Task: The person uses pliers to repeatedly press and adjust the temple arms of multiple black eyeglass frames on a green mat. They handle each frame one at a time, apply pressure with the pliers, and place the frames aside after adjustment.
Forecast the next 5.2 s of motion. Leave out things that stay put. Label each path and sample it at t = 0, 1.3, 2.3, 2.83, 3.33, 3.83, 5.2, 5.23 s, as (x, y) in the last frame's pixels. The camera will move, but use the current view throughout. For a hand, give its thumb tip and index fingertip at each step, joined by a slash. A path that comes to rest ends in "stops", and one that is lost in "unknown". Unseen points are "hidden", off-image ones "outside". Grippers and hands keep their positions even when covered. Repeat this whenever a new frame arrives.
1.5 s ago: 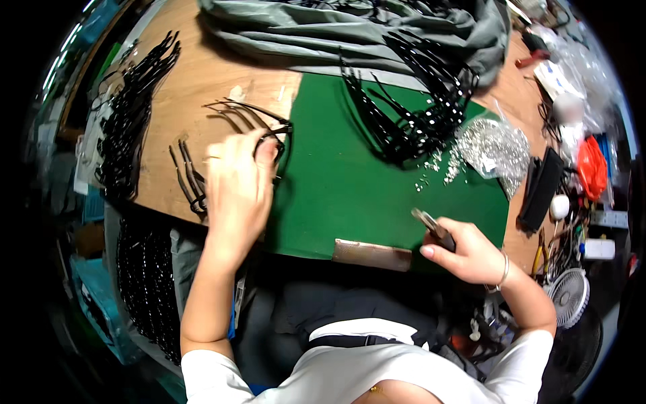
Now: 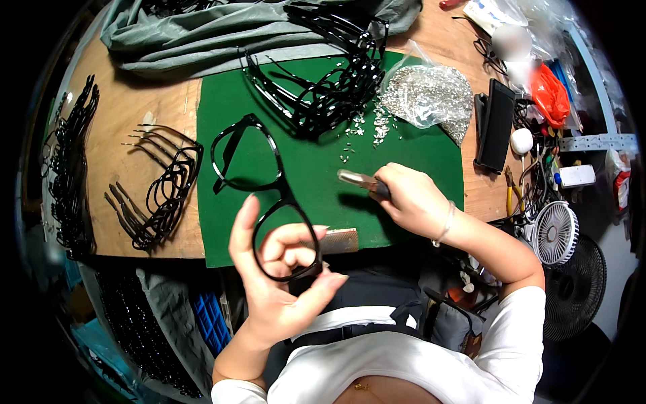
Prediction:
metal pliers with dark handles: (367, 183) (361, 273) (368, 189) (375, 201) (365, 186) (376, 261) (364, 200) (366, 199)
black eyeglass frame: (282, 190) (303, 182) (303, 240) (329, 240) (339, 250) (325, 275) (169, 132) (165, 132)
left hand: (338, 276)/(245, 198) (335, 283)/(266, 190) (328, 288)/(285, 237) (340, 267)/(324, 237) (351, 281)/(333, 229) (332, 308)/(330, 260) (191, 133)/(184, 117) (187, 136)/(180, 123)
right hand: (380, 197)/(382, 186) (363, 303)/(362, 282) (379, 205)/(381, 188) (361, 224)/(364, 211) (344, 225)/(349, 232) (373, 294)/(376, 278) (358, 227)/(363, 214) (359, 226)/(365, 213)

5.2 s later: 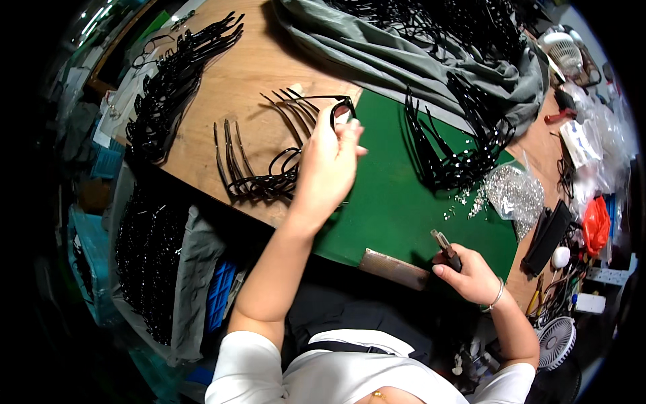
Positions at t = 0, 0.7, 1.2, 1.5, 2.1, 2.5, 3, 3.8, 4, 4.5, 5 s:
metal pliers with dark handles: (448, 251) (441, 240) (441, 241) (433, 247) (440, 226) (455, 256) (451, 216) (469, 237) (470, 243) (443, 291) (442, 292)
stack of black eyeglass frames: (275, 167) (278, 150) (179, 114) (161, 115) hidden hidden hidden hidden hidden hidden hidden
black eyeglass frame: hidden hidden hidden hidden hidden (487, 113) (394, 213) (432, 202) (445, 201) (441, 204) (443, 207)
left hand: (361, 132)/(352, 116) (321, 165)/(294, 151) (176, 143)/(176, 140) (161, 136)/(163, 130) (460, 141)/(453, 127) (468, 79)/(477, 97) (401, 276)/(371, 213) (435, 273)/(427, 208) (441, 280)/(429, 202) (432, 289)/(420, 199) unknown
right hand: (436, 269)/(441, 262) (429, 256)/(432, 246) (425, 259)/(429, 249) (425, 262)/(431, 250) (446, 237)/(453, 218) (461, 268)/(468, 244) (454, 233)/(461, 228) (450, 258)/(444, 262) (453, 265)/(443, 272) (442, 309)/(434, 298) (442, 310)/(443, 301)

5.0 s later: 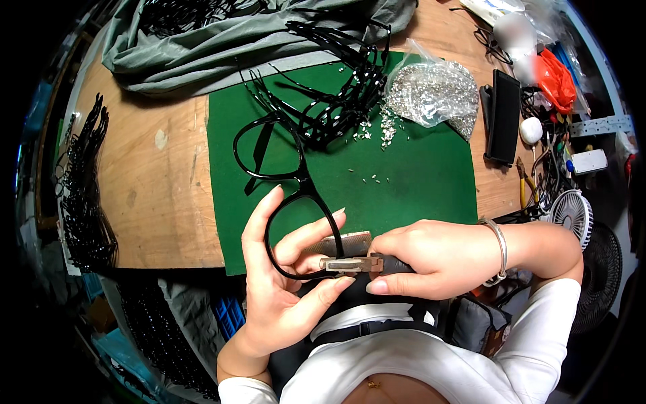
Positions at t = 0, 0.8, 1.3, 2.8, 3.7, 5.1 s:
metal pliers with dark handles: (371, 265) (371, 267) (376, 216) (371, 193) (381, 272) (381, 213)
black eyeglass frame: (297, 184) (302, 188) (292, 182) (346, 256) (333, 291) (200, 236)
right hand: (374, 291)/(383, 270) (372, 290)/(371, 261) (374, 242)/(382, 223) (353, 231)/(361, 237) (378, 301)/(386, 288) (380, 240)/(382, 226)

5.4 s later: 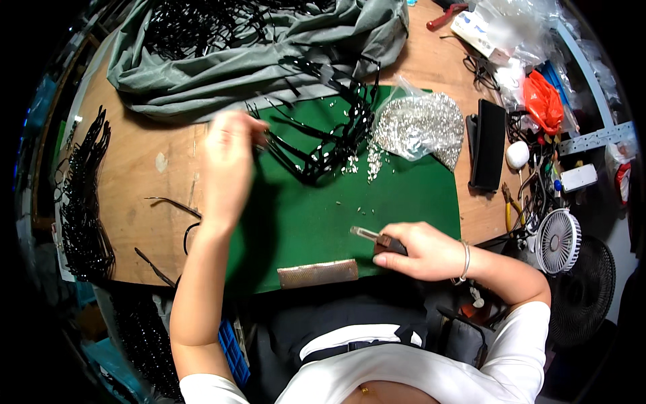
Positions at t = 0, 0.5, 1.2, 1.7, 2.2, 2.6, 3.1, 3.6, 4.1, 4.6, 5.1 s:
metal pliers with dark handles: (383, 240) (378, 199) (372, 253) (359, 239) (376, 272) (361, 302) (355, 282) (372, 219) (362, 219) (360, 224) (372, 257)
black eyeglass frame: (264, 126) (277, 252) (281, 229) (297, 224) (275, 235) (295, 234) (290, 230) (282, 267) (318, 281) (331, 278) (325, 309)
left hand: (247, 119)/(261, 132) (315, 307)/(259, 265) (345, 287)/(268, 244) (348, 290)/(281, 231) (335, 317)/(258, 238) (337, 316)/(268, 236) (328, 302)/(269, 231) (318, 317)/(268, 272) (328, 298)/(331, 298) (354, 301)/(330, 264) (340, 334)/(332, 284)
right hand: (379, 261)/(380, 245) (385, 220)/(385, 207) (348, 276)/(350, 262) (342, 276)/(348, 273) (368, 309)/(368, 295) (360, 327)/(374, 306) (358, 309)/(360, 276) (380, 235)/(379, 212) (370, 234)/(370, 222) (336, 260)/(342, 262) (364, 294)/(367, 289)

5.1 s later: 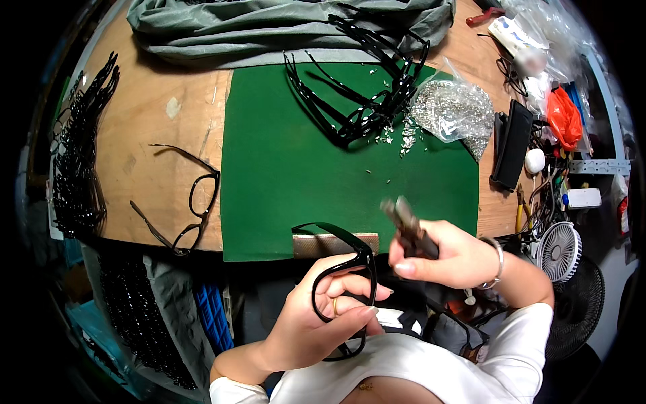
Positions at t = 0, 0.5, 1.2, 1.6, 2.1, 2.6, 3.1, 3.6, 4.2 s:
metal pliers with dark handles: (410, 230) (396, 269) (391, 214) (402, 213) (361, 206) (398, 174) (408, 222) (402, 196) (398, 212)
black eyeglass frame: (359, 283) (360, 291) (359, 284) (208, 178) (173, 206) stops
black eyeglass frame: hidden hidden hidden hidden (353, 107) (313, 59) (342, 179) (324, 177) (342, 174)
left hand: (366, 312)/(362, 256) (361, 317)/(365, 275) (359, 308)/(359, 262) (214, 188)/(197, 169) (372, 104)/(362, 92) (247, 59)/(280, 32) (375, 267)/(315, 192) (373, 254)/(315, 200) (379, 277)/(309, 190)
right hand: (399, 270)/(398, 265) (397, 296)/(400, 278) (391, 239)/(395, 228) (392, 236)/(395, 225) (380, 211)/(376, 180) (405, 192)/(408, 182) (385, 248)/(388, 232) (379, 238)/(380, 238) (378, 258)/(376, 258)

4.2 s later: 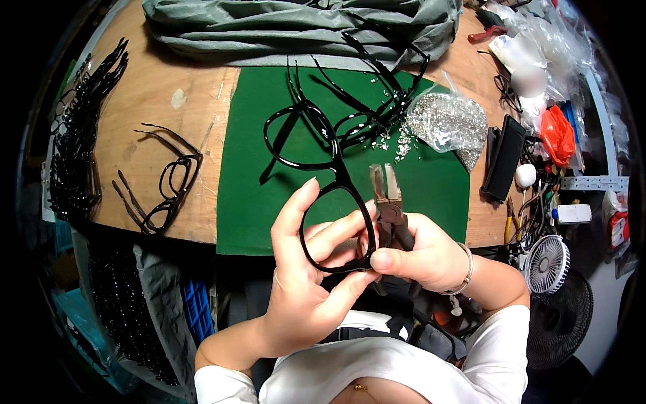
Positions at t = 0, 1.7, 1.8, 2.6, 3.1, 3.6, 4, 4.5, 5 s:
metal pliers with dark handles: (391, 210) (378, 182) (377, 182) (393, 199) (389, 265) (391, 261) (393, 218) (392, 208) (387, 217)
black eyeglass frame: (340, 172) (346, 248) (346, 253) (360, 267) (346, 280) (351, 284) (297, 232) (184, 169) (170, 185)
left hand: (370, 272)/(309, 184) (352, 303)/(338, 252) (350, 296)/(343, 261) (364, 298)/(361, 245) (348, 309)/(354, 270) (353, 310)/(361, 267) (306, 273)/(292, 224) (188, 167)/(167, 134) (327, 81)/(330, 101)
right hand: (370, 252)/(368, 254) (389, 197)/(393, 188) (388, 197)/(392, 188) (376, 240)/(375, 244) (389, 289)/(392, 279) (393, 289)/(388, 267) (384, 239)/(388, 230) (391, 224)/(393, 211) (398, 227)/(399, 199)

